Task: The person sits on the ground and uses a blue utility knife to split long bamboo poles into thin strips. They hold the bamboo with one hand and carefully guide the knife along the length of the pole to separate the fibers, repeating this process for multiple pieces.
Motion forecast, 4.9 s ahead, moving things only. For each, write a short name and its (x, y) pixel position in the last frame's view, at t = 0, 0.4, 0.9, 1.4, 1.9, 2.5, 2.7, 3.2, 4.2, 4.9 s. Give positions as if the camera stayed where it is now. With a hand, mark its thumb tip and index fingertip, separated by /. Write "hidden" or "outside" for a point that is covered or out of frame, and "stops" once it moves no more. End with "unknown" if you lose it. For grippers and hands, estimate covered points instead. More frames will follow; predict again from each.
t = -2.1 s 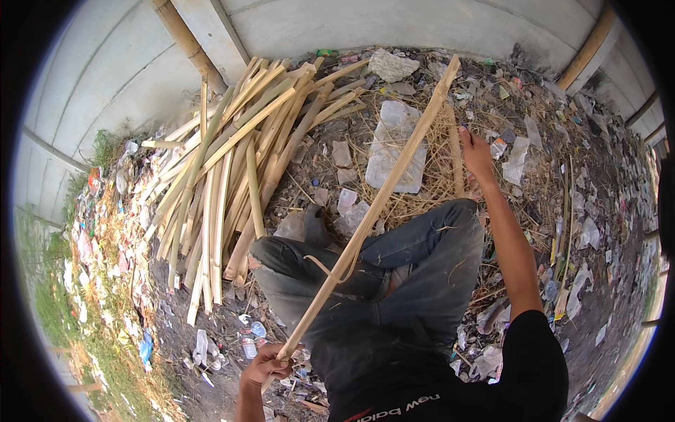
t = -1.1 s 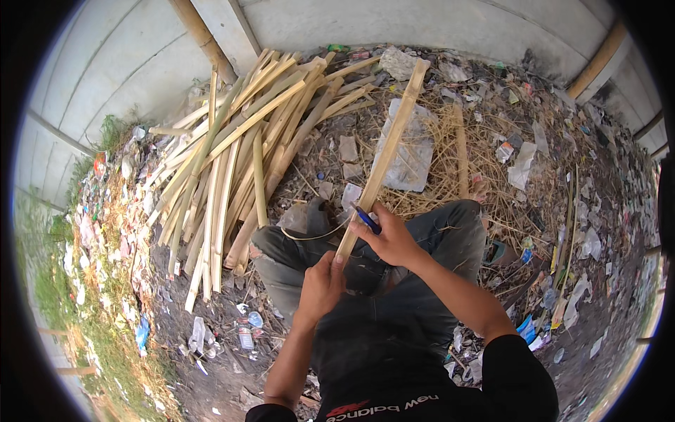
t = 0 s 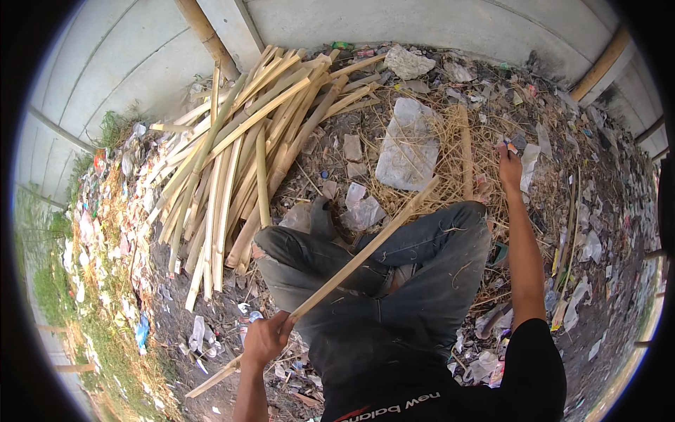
long bamboo strip: (331, 284) (355, 236) (346, 240) (340, 244) (336, 258) (325, 254) (325, 254) (330, 258) (324, 259) (320, 270)
blue utility knife: (512, 149) (406, 175) (360, 247) (377, 224) (409, 169) (418, 165) (436, 163) (453, 150) (377, 203) (410, 167)
left hand: (293, 317)/(288, 319) (332, 260)/(333, 259) (336, 253)/(339, 248) (328, 263)/(330, 261) (325, 274)/(323, 270) (297, 288)/(297, 283) (298, 289)/(298, 283) (298, 290)/(297, 293) (305, 287)/(298, 296) (300, 300)/(292, 309)
right hand: (497, 144)/(499, 153) (403, 178)/(400, 188) (351, 254)/(370, 248) (367, 231)/(385, 232) (400, 169)/(412, 183) (407, 166)/(422, 170) (414, 163)/(423, 164) (434, 139)/(430, 143) (367, 206)/(386, 209) (398, 170)/(414, 175)

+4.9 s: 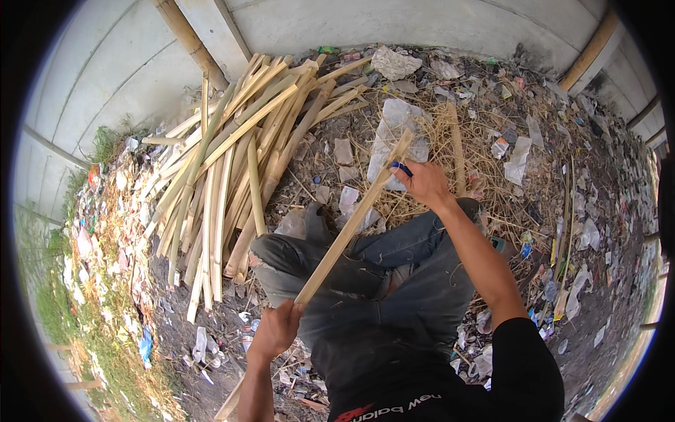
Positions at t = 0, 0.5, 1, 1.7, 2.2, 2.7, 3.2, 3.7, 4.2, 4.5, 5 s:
long bamboo strip: (319, 275) (317, 271) (323, 271) (312, 265) (315, 265) (315, 280) (319, 268) (301, 261) (310, 255) (321, 249) (320, 246)
blue utility knife: (404, 169) (426, 169) (419, 158) (447, 158) (378, 211) (404, 180) (415, 176) (407, 178) (397, 181) (409, 139) (412, 129)
left hand: (300, 307)/(293, 315) (291, 307)/(290, 318) (293, 308)/(289, 317) (294, 302)/(289, 289) (300, 301)/(292, 285) (305, 313)/(296, 295) (304, 299)/(296, 285) (291, 294)/(282, 284) (306, 283)/(296, 278) (312, 283)/(300, 274) (301, 291)/(289, 277)
right hand: (392, 172)/(409, 176) (406, 186)/(411, 180) (395, 163)/(402, 164) (434, 155)/(446, 175) (367, 215)/(382, 215) (392, 179)/(405, 186) (402, 178)/(416, 177) (427, 187)/(428, 181) (390, 189)/(394, 176) (390, 138)/(400, 146) (396, 135)/(400, 145)

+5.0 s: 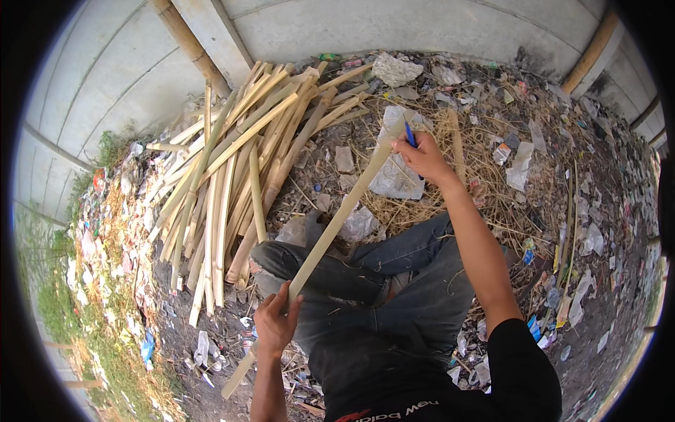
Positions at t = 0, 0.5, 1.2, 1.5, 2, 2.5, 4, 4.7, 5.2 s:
long bamboo strip: (317, 253) (90, 240) (351, 215) (374, 232) (367, 263) (358, 246) (360, 251) (348, 264) (341, 262)
blue utility knife: (410, 136) (433, 145) (372, 216) (412, 212) (396, 226) (361, 278) (408, 185) (399, 201) (392, 197)
left hand: (299, 297)/(287, 283) (147, 284)/(140, 281) (315, 257)/(334, 243) (342, 290)/(322, 269) (357, 299)/(358, 294) (345, 294)/(344, 289) (345, 300)/(337, 291) (330, 311)/(328, 309) (325, 313)/(317, 303)
right hand: (394, 143)/(398, 153) (409, 148)/(411, 149) (348, 213)/(339, 205) (398, 195)/(388, 203) (393, 230)/(390, 237) (354, 280)/(371, 275) (394, 190)/(408, 194) (388, 206)/(401, 208) (381, 200)/(394, 198)

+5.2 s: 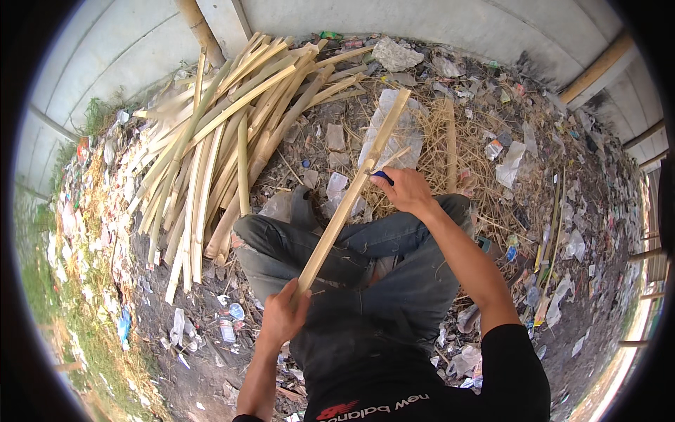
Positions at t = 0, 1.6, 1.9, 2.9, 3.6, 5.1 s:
long bamboo strip: (328, 239) (326, 252) (325, 248) (332, 206) (383, 155) (348, 138)
blue utility knife: (384, 177) (380, 189) (395, 193) (443, 148) (411, 164) (358, 185)
left hand: (309, 293)/(301, 282) (301, 305)/(303, 305) (299, 303)/(297, 298) (299, 279)/(293, 269) (299, 284)/(289, 273) (322, 260)/(306, 271)
right hand: (373, 179)/(384, 179) (373, 198)/(387, 193) (380, 194)/(380, 185) (420, 142)/(428, 138) (384, 155)/(379, 158) (364, 176)/(376, 182)

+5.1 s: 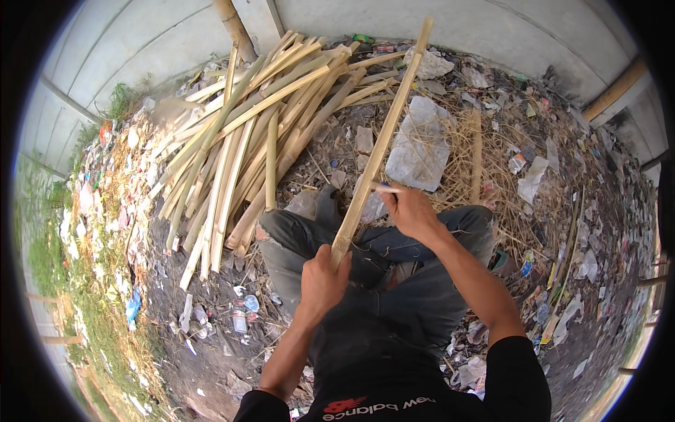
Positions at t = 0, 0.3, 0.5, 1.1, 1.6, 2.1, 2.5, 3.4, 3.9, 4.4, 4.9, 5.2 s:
long bamboo strip: (383, 142) (400, 144) (392, 134) (378, 148) (382, 162) (380, 161) (406, 201) (446, 149) (441, 144) (399, 141) (378, 150) (409, 180)
blue utility knife: (388, 190) (435, 158) (389, 218) (364, 234) (416, 187) (372, 220) (459, 149) (442, 189) (432, 189) (361, 259) (361, 230) (462, 153)
left hand: (347, 260)/(330, 269) (348, 280)/(335, 288) (352, 263)/(342, 270) (345, 264)/(335, 270) (343, 275)/(333, 283) (346, 268)/(329, 278) (335, 315)/(317, 320) (355, 295)/(344, 298) (361, 273)/(351, 280) (356, 262)/(351, 267) (349, 256)/(342, 264) (351, 307)/(343, 312)
right hand: (395, 182)/(405, 188) (432, 162)/(435, 172) (383, 222)/(393, 219) (365, 223)/(382, 220) (410, 190)/(417, 195) (369, 220)/(384, 219) (454, 147)/(455, 161) (418, 192)/(414, 169) (402, 192)/(410, 183) (371, 266)/(375, 259) (377, 230)/(382, 223) (457, 169)/(464, 172)

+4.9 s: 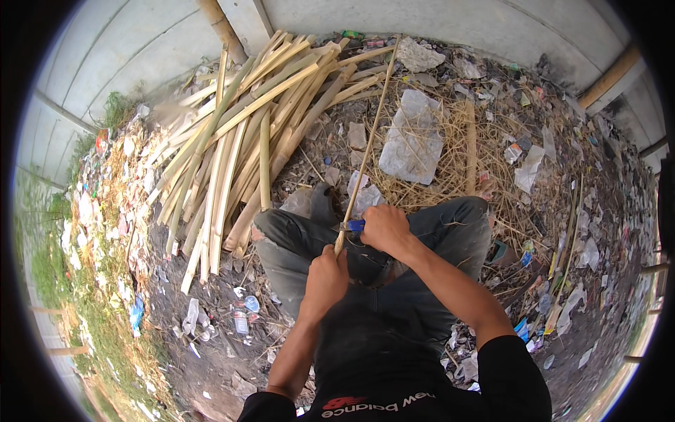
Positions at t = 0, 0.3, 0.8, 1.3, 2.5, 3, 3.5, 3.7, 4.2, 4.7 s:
long bamboo strip: (369, 146) (402, 174) (385, 125) (383, 143) (428, 185) (405, 131) (404, 160) (408, 147) (393, 145) (429, 176)
blue utility knife: (356, 226) (456, 145) (361, 243) (385, 209) (464, 139) (388, 220) (388, 202) (363, 246) (362, 248) (451, 150)
left hand: (345, 253)/(338, 260) (348, 303)/(341, 309) (352, 249)/(348, 253) (351, 265)/(347, 274) (337, 312)/(325, 317) (357, 256)/(352, 267) (353, 274)/(347, 281) (359, 266)/(354, 274) (354, 261)/(351, 268) (353, 299)/(348, 302)
right hand: (372, 225)/(377, 218) (451, 161)/(458, 164) (372, 250)/(377, 244) (395, 219)/(401, 217) (452, 147)/(462, 152) (390, 232)/(397, 229) (392, 219)/(399, 217) (376, 251)/(383, 246) (372, 256)/(379, 250) (442, 163)/(451, 166)

